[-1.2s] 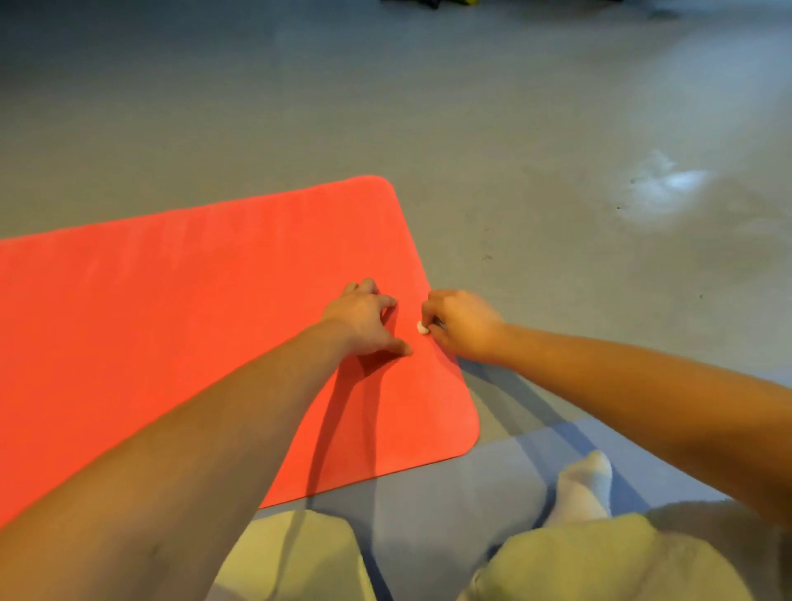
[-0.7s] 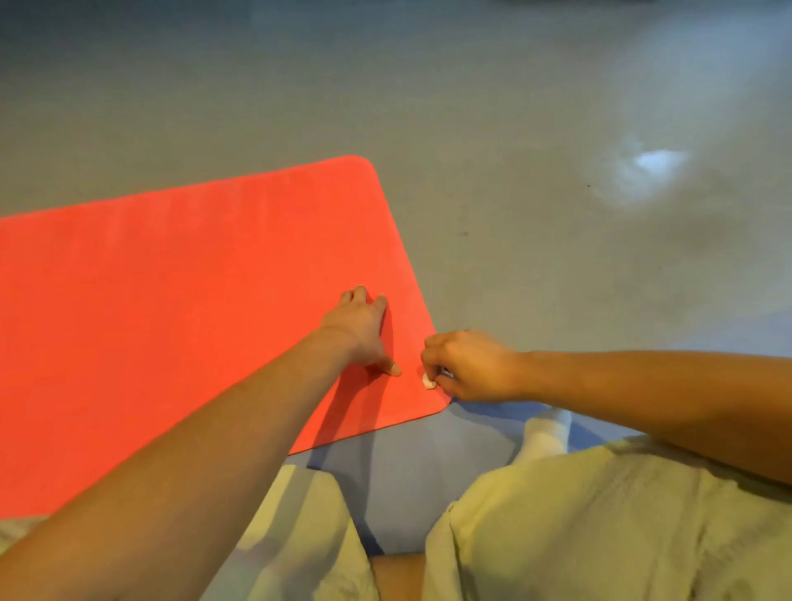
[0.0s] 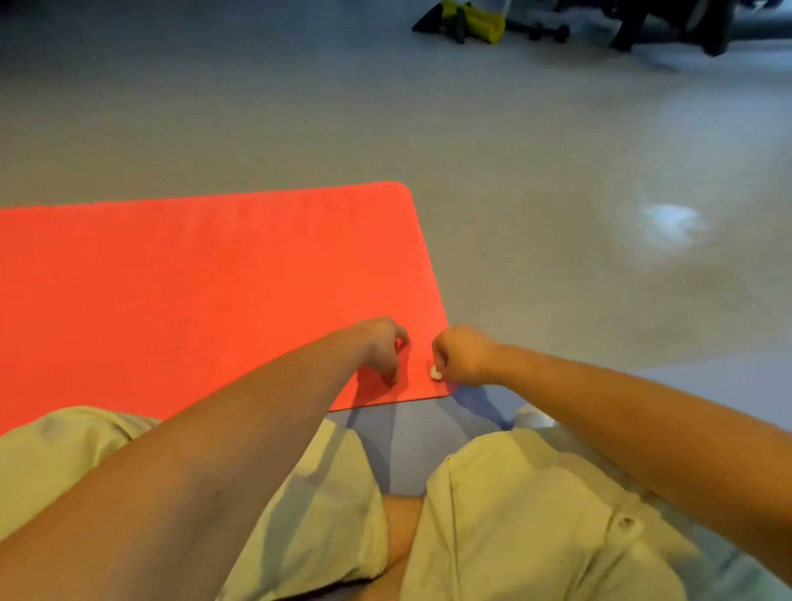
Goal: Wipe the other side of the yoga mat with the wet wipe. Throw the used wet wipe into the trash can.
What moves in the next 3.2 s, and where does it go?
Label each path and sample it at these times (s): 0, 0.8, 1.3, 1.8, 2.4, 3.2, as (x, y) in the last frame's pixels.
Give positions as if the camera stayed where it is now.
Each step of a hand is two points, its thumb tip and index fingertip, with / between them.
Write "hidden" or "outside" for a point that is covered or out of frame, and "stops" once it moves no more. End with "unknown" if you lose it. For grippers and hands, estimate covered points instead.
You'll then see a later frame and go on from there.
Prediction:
white wet wipe: (436, 372) outside outside outside outside hidden
left hand: (400, 383)/(405, 339) outside outside outside outside unknown
right hand: (437, 372)/(443, 367) outside outside outside outside unknown

